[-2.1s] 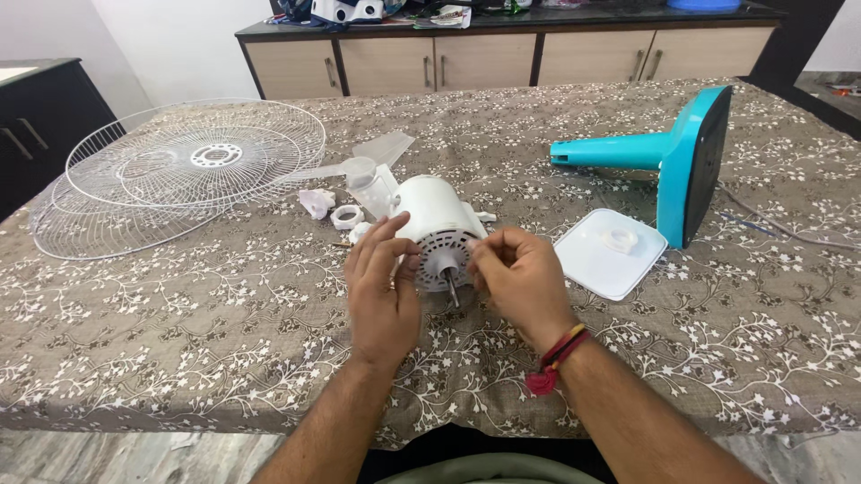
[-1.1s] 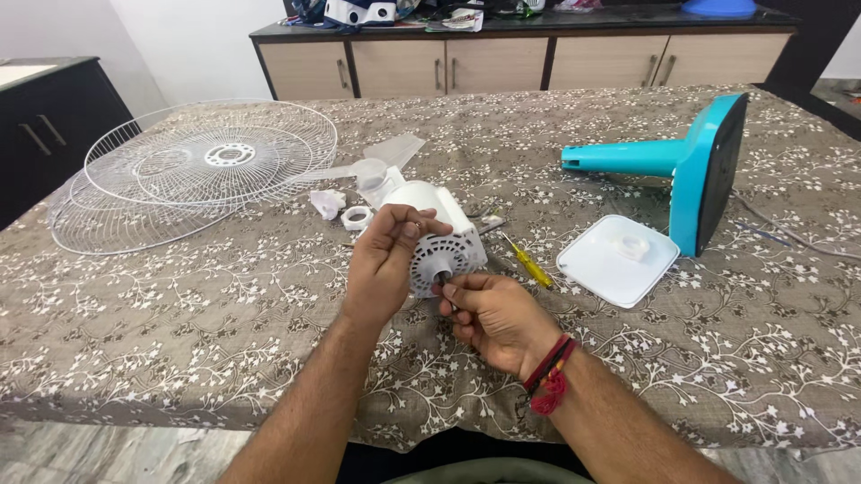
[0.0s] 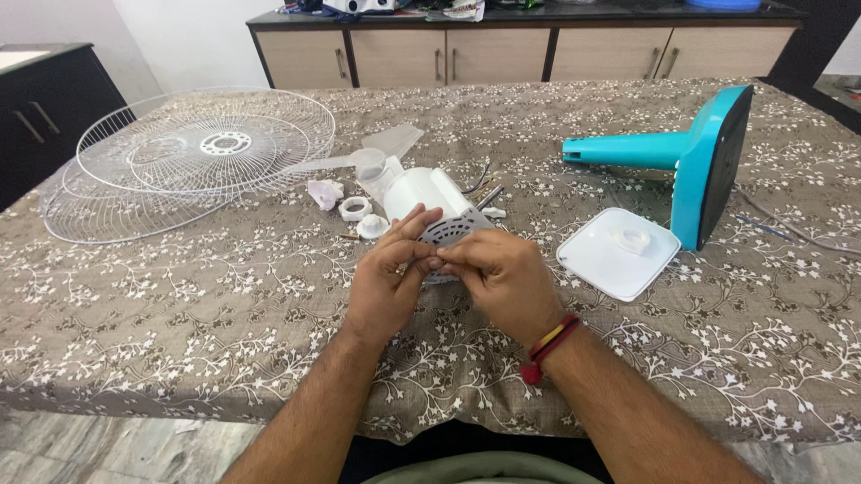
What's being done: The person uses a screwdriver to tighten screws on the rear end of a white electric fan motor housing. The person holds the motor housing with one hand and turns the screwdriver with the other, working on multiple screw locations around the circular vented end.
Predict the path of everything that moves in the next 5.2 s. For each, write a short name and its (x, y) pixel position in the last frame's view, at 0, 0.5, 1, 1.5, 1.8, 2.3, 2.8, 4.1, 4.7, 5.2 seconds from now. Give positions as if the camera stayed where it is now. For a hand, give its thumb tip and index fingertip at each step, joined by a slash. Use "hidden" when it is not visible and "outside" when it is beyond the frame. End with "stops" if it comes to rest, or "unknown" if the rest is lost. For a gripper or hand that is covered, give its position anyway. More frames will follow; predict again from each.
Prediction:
yellow-handled screwdriver: (533, 259) (533, 259) (533, 259) (533, 259) (533, 259) (533, 259) hidden (526, 237) (480, 287) (479, 290)
left hand: (437, 257)/(442, 255) (421, 257)/(426, 209) (417, 259)/(426, 208) (414, 264)/(425, 209) (416, 265)/(426, 210) (418, 264)/(426, 209) (434, 259)/(429, 209) (436, 250)/(431, 213) stops
right hand: (445, 266)/(441, 256) (452, 258)/(454, 248) (440, 252)/(447, 252) (436, 249)/(446, 247) (436, 249)/(452, 252) (437, 247)/(449, 248) (439, 245)/(450, 242) (530, 247)/(537, 255) (484, 289)/(491, 276) (485, 288)/(489, 281)

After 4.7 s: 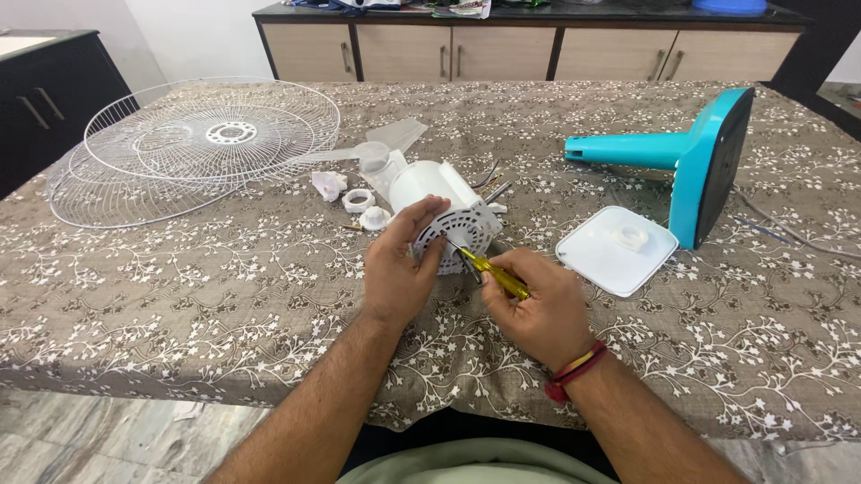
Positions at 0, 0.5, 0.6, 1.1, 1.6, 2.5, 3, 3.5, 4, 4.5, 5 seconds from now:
yellow-handled screwdriver: (490, 269) (490, 270) (489, 271) (483, 269) (473, 255) (470, 254) (475, 258) (476, 262) (475, 266) (467, 254) (474, 263)
right hand: (487, 279)/(495, 267) (488, 278)/(493, 271) (488, 280)/(493, 270) (480, 278)/(485, 272) (482, 254)/(492, 264) (479, 254)/(494, 274) (470, 261)/(487, 267) (471, 269)/(487, 262) (474, 275)/(487, 270) (472, 256)/(486, 269) (473, 273)/(474, 259)

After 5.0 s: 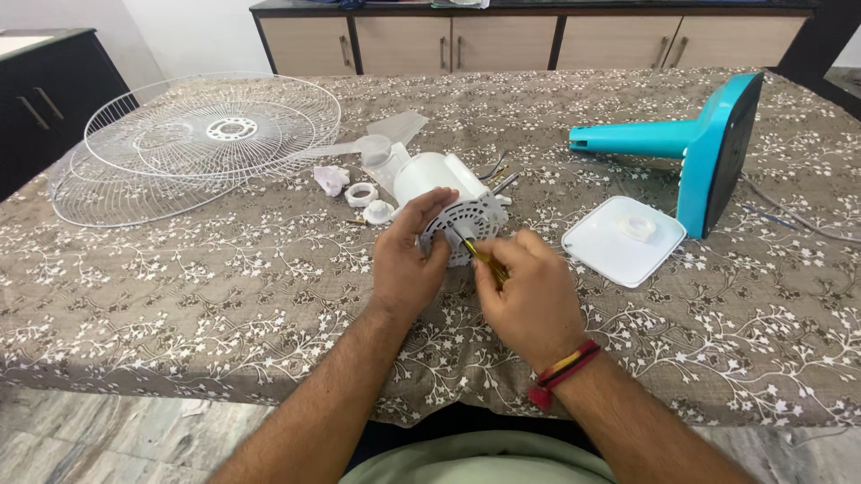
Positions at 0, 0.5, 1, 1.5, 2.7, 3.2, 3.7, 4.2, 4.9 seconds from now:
right hand: (480, 266)/(480, 251) (496, 241)/(496, 247) (493, 276)/(487, 253) (482, 267)/(492, 265) (479, 264)/(490, 260) (485, 245)/(479, 254) (490, 260)/(484, 244) (481, 262)/(496, 260) (484, 267)/(489, 260)

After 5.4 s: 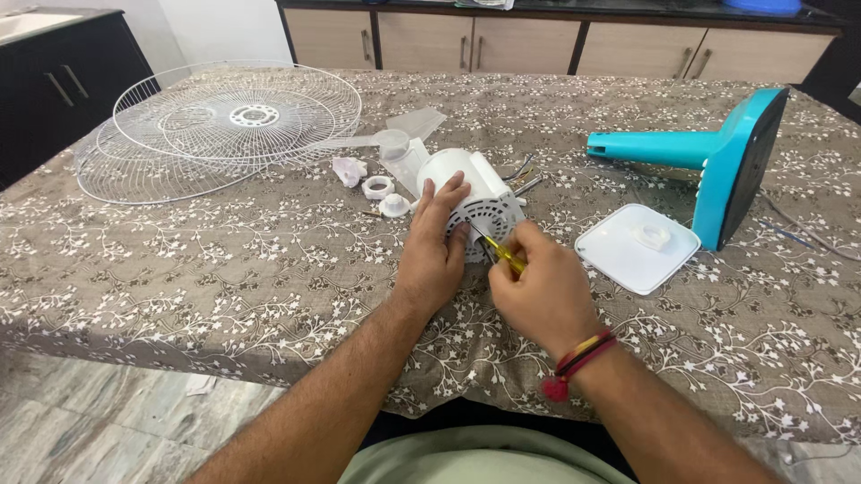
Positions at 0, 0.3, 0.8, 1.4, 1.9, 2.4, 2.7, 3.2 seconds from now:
yellow-handled screwdriver: (504, 253) (491, 247) (486, 247) (498, 263) (497, 263) (490, 254) (501, 265) (496, 251)
right hand: (501, 257)/(509, 253) (496, 264)/(498, 246) (492, 248)/(489, 237) (494, 266)/(500, 267) (492, 270)/(500, 262) (496, 258)/(510, 266) stops

